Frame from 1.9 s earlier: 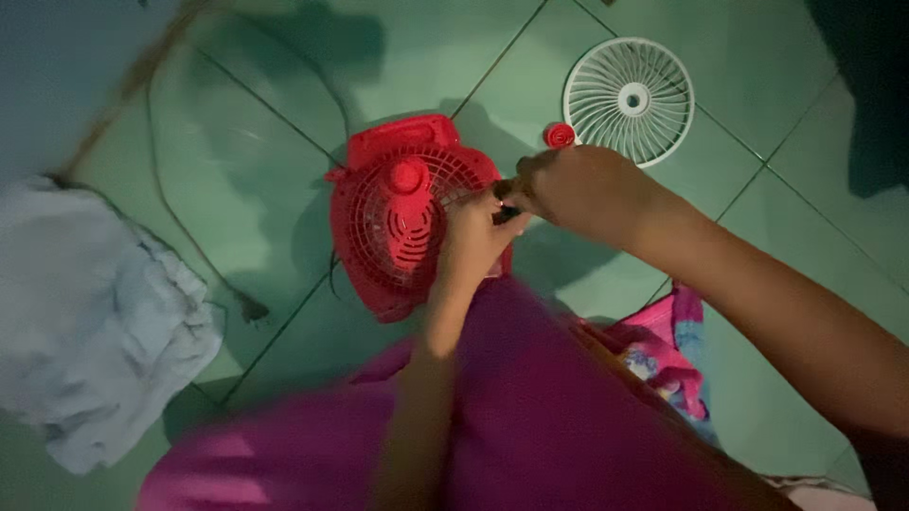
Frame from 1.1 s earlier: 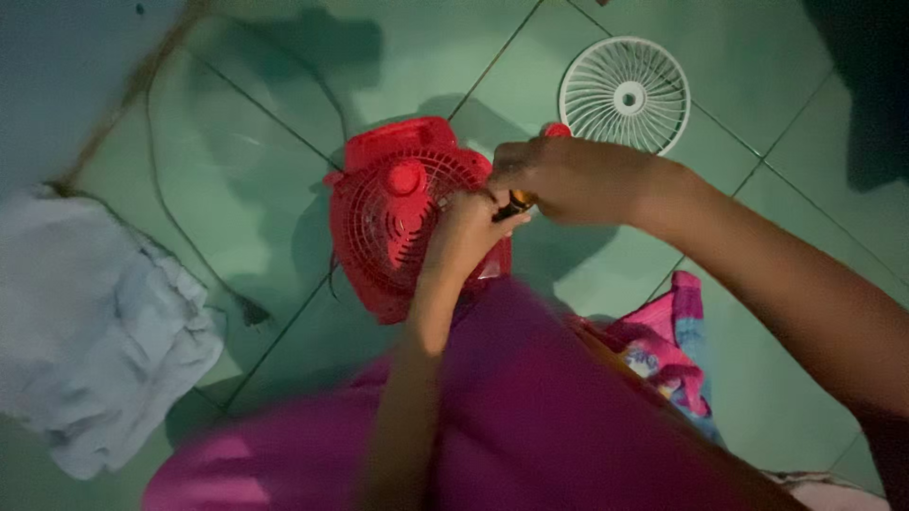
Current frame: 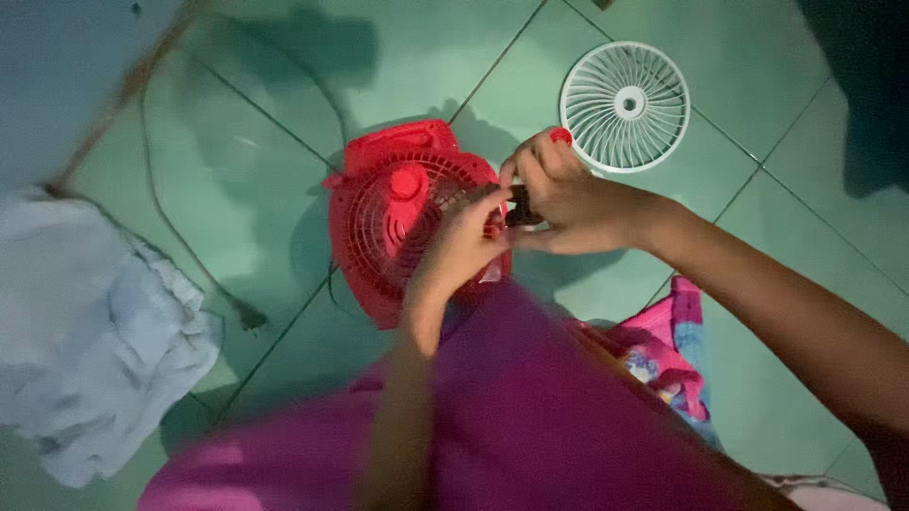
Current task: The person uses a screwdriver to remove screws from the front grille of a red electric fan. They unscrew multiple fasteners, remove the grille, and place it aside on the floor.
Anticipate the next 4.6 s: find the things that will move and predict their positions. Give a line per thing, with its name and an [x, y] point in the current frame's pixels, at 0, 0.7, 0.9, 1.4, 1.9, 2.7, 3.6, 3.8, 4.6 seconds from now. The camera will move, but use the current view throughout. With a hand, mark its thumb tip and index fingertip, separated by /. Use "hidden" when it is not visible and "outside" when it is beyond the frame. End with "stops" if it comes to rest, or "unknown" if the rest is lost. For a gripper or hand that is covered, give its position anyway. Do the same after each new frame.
red electric fan: [415, 223] [424, 220] [427, 223] stops
black and orange screwdriver: [521, 207] [533, 211] [543, 210] [615, 233] [577, 231] [541, 243] [548, 232] stops
left hand: [521, 232]/[510, 198] [391, 128]/[374, 119] [409, 128]/[395, 115] [431, 138]/[417, 123] [432, 137]/[417, 120] [429, 140]/[413, 127] stops
right hand: [505, 243]/[506, 180] [519, 218]/[545, 190] [530, 217]/[551, 198] [636, 226]/[633, 236] [585, 231]/[599, 223] [533, 262]/[555, 231] [549, 233]/[584, 229] [561, 259]/[556, 229] [542, 255]/[533, 201]

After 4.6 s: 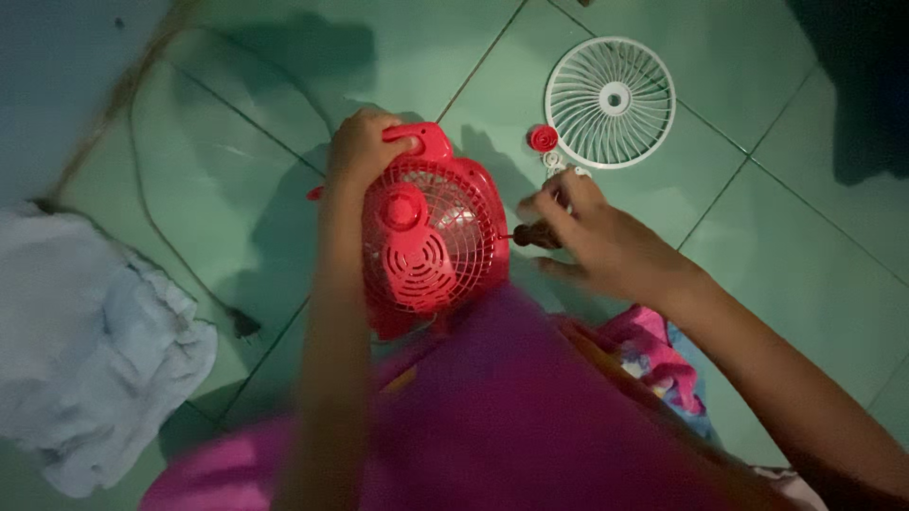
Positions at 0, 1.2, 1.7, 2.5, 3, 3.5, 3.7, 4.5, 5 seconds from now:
black and orange screwdriver: [534, 236] [524, 234] [534, 231] [564, 227] [546, 239] [536, 254] [533, 250] [535, 245] [534, 238]
right hand: [530, 263]/[518, 207] [518, 236]/[541, 211] [532, 254]/[534, 208] [560, 243]/[580, 214] [537, 253]/[559, 232] [529, 259]/[551, 243] [538, 253]/[557, 250] [534, 240]/[575, 247] [556, 259]/[524, 240]

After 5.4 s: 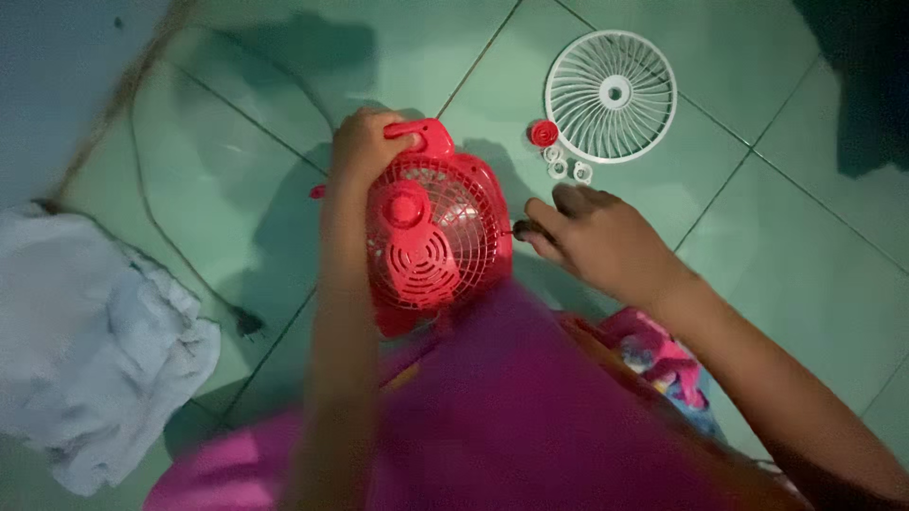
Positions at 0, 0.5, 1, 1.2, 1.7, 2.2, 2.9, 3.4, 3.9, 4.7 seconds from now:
red electric fan: [429, 226] [429, 226] [429, 226] [429, 226] [432, 226] [430, 226] [428, 227] [428, 226] [427, 228] [416, 154]
black and orange screwdriver: [527, 230] [534, 232] [534, 234] [533, 230] [529, 228] [526, 231] [531, 231] [532, 228] [541, 228] [622, 223]
left hand: [417, 141]/[403, 126] [418, 140]/[402, 125] [419, 140]/[401, 124] [418, 140]/[402, 125] [420, 141]/[404, 128] [420, 142]/[404, 127] [415, 141]/[398, 127] [415, 142]/[399, 128] [409, 140]/[392, 129] [359, 62]/[349, 18]
right hand: [527, 242]/[538, 215] [542, 227]/[569, 171] [541, 249]/[562, 210] [527, 240]/[542, 209] [535, 230]/[567, 214] [537, 235]/[564, 217] [533, 244]/[545, 218] [543, 228]/[552, 195] [553, 249]/[578, 223] [649, 207]/[645, 218]

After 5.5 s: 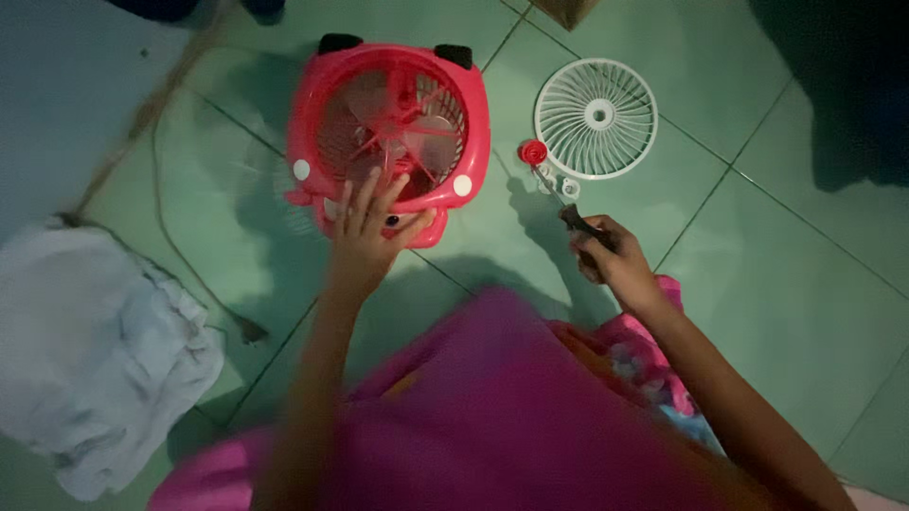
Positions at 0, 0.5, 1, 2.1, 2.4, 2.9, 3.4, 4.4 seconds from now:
red electric fan: [391, 138] [392, 142] [386, 146] [343, 172] [340, 186] [365, 215] [357, 218] [334, 230]
black and orange screwdriver: [578, 223] [567, 212] [562, 222] [532, 225] [469, 265] [441, 273] [427, 270] [375, 286]
left hand: [403, 223]/[430, 207] [399, 232]/[422, 213] [369, 227]/[348, 200] [266, 126]/[246, 144] [249, 177]/[250, 192] [299, 263]/[301, 268] [299, 274]/[287, 263] [415, 294]/[328, 280]
right hand: [579, 239]/[575, 235] [567, 224]/[568, 225] [548, 240]/[561, 226] [549, 238]/[557, 218] [474, 275]/[475, 251] [432, 274]/[442, 259] [412, 280]/[425, 260] [391, 297]/[360, 275]

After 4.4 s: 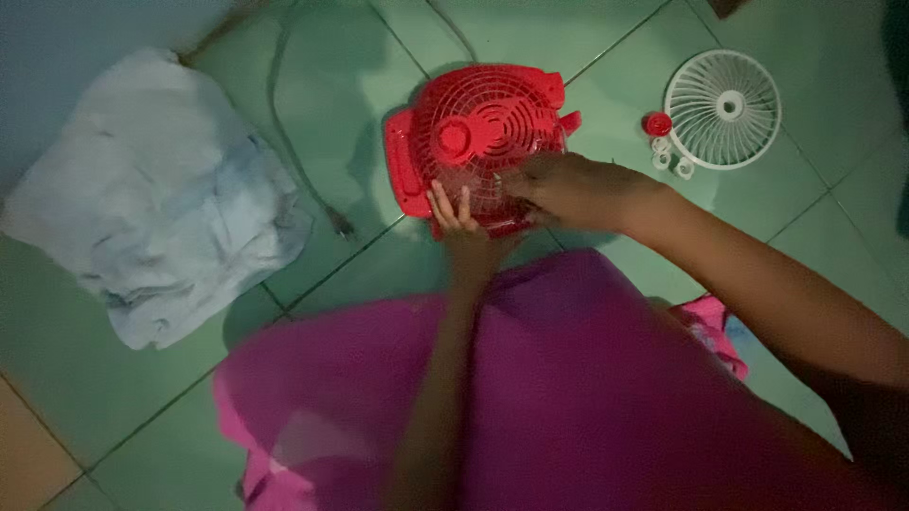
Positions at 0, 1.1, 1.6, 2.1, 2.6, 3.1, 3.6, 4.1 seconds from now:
black and orange screwdriver: [523, 207] [516, 208] [493, 210] [510, 207] [511, 204] [491, 201] [503, 203] [507, 212]
left hand: [531, 232]/[464, 193] [527, 231]/[459, 176] [519, 235]/[502, 207] [524, 222]/[504, 205] [533, 210]/[508, 196] [513, 218]/[496, 205] [522, 217]/[492, 214] [517, 223]/[493, 205]
right hand: [536, 222]/[509, 193] [531, 225]/[529, 199] [526, 219]/[500, 216] [508, 213]/[556, 202] [532, 223]/[515, 213] [530, 200]/[529, 197] [530, 209]/[537, 202] [524, 216]/[510, 196]

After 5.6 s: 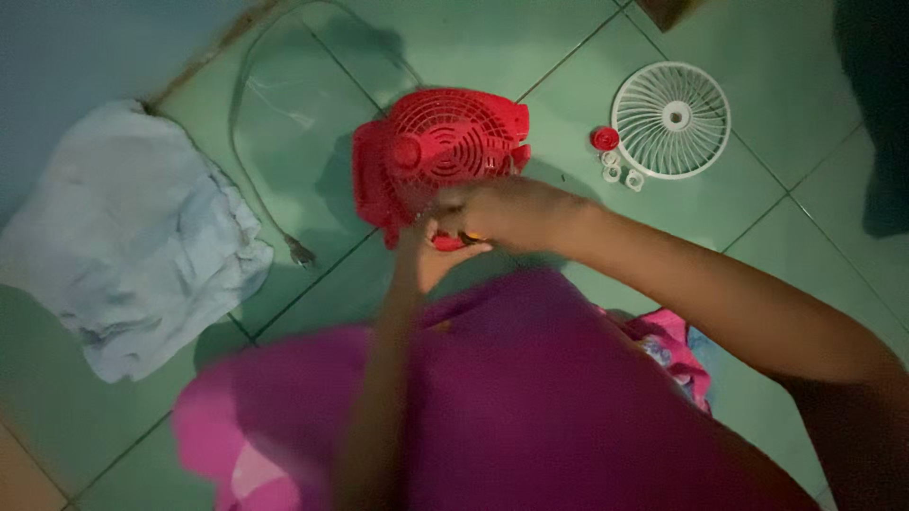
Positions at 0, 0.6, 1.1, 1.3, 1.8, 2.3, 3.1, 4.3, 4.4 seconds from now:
black and orange screwdriver: [467, 234] [456, 223] [464, 218] [459, 212] [462, 228] [463, 223] [447, 219] stops
left hand: [480, 249]/[453, 230] [486, 238]/[460, 208] [477, 236]/[453, 218] [478, 231]/[453, 213] [476, 243]/[460, 204] [475, 235]/[451, 222] stops
right hand: [478, 242]/[443, 231] [476, 237]/[484, 225] [473, 237]/[449, 210] [457, 226]/[497, 215] [467, 232]/[455, 238] [478, 251]/[449, 218] [464, 225]/[432, 209] [476, 242]/[456, 234] [483, 245]/[460, 236]

